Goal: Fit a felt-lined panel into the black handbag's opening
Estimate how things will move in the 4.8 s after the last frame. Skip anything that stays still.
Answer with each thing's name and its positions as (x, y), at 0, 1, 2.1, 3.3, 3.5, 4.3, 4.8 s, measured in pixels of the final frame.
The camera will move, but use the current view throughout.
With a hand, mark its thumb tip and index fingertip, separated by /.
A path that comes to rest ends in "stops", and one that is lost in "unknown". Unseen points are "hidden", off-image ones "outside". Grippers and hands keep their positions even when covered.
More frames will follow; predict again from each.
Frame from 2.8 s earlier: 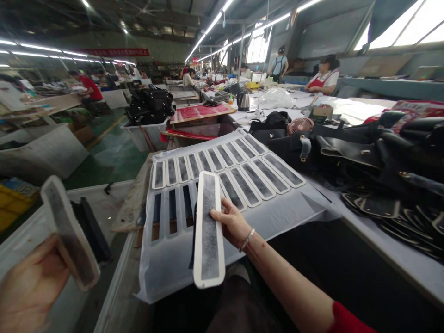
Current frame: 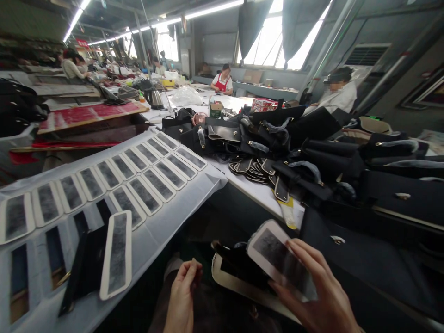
cream-edged felt-lined panel: (281, 262) (256, 276) (254, 273) (268, 281) stops
black handbag: (243, 277) (238, 289) (241, 271) (254, 272) (256, 272) (256, 266) (258, 266)
left hand: (197, 260)/(199, 267) (215, 257)/(233, 257) (213, 261)/(217, 251) unknown
right hand: (282, 275)/(291, 245) (258, 300)/(244, 265) (251, 282)/(236, 269) (226, 273)/(220, 270) (226, 274)/(220, 267) (233, 277)/(225, 263) (234, 277)/(225, 262)

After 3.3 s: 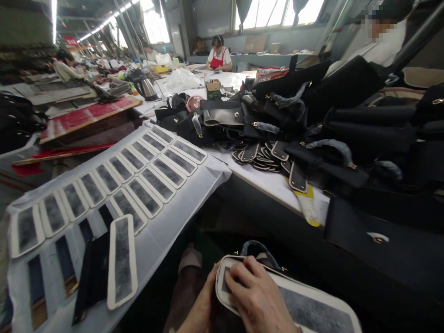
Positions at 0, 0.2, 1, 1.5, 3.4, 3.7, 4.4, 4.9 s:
black handbag: (268, 280) (271, 279) (270, 271) (273, 267) hidden hidden (315, 281) (288, 274)
right hand: (232, 290)/(225, 288) (232, 290)/(225, 284) (242, 292)/(230, 278) (243, 291)/(231, 276) unknown

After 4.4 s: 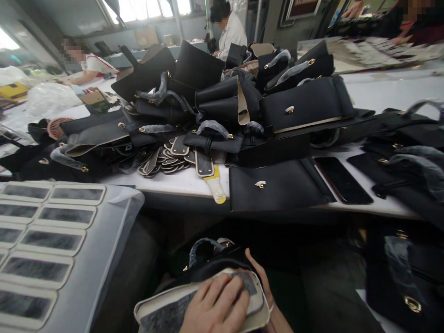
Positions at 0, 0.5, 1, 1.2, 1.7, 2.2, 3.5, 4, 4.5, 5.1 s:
cream-edged felt-lined panel: (200, 307) (194, 315) (191, 315) (191, 313) (192, 311) (195, 308) (196, 304) (195, 304) stops
black handbag: (208, 273) (199, 276) (186, 285) (187, 281) (188, 277) (191, 279) (198, 275) (198, 275) (197, 275) (190, 279)
left hand: (250, 323)/(247, 293) outside/(245, 297) (248, 318)/(243, 298) (247, 314)/(243, 297) (241, 305)/(242, 297) (248, 297)/(248, 279) (265, 316)/(249, 275) (242, 290)/(250, 274) (248, 297)/(250, 273) (239, 296)/(249, 271)
right hand: (245, 246)/(230, 264) (247, 260)/(229, 283) (230, 268)/(229, 269) (229, 270)/(232, 275) (230, 266)/(232, 270) (240, 249)/(243, 256) (246, 244)/(245, 259) unknown

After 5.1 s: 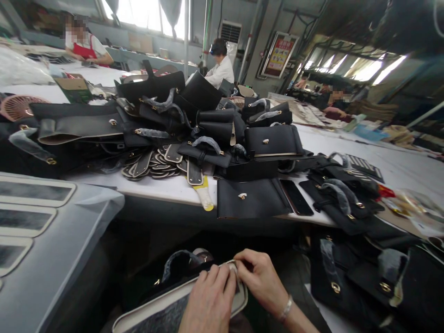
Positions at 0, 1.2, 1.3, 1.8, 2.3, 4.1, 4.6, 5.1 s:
cream-edged felt-lined panel: (182, 310) (187, 303) (187, 303) (198, 307) (198, 308) hidden hidden (195, 297)
left hand: (226, 292)/(234, 269) (224, 295)/(235, 276) (221, 290)/(234, 276) (232, 259)/(232, 261) (231, 260)/(233, 264) unknown
right hand: (235, 259)/(233, 269) (241, 286)/(232, 280) (241, 286)/(231, 283) (239, 295)/(234, 308) (230, 283)/(241, 274) unknown

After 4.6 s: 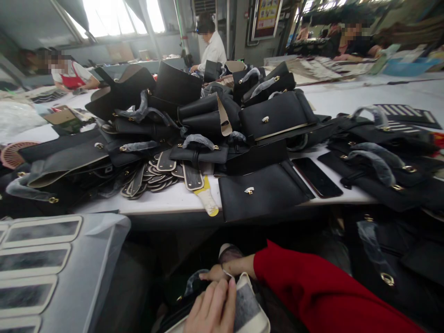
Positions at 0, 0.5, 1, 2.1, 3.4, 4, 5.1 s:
cream-edged felt-lined panel: hidden (208, 325) (214, 320) outside outside outside outside
black handbag: hidden hidden (202, 292) (186, 318) outside (191, 319) (194, 312)

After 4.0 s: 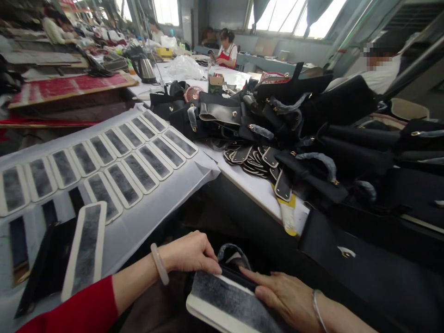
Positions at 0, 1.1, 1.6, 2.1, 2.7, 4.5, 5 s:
cream-edged felt-lined panel: (234, 305) (232, 292) (245, 295) (238, 291) (234, 299) (244, 303) (243, 306)
black handbag: (236, 279) (237, 277) (254, 281) (248, 280) (237, 279) (240, 282) (244, 287)
left hand: (219, 274)/(216, 278) outside (277, 332)/outside (275, 329)/outside outside unknown

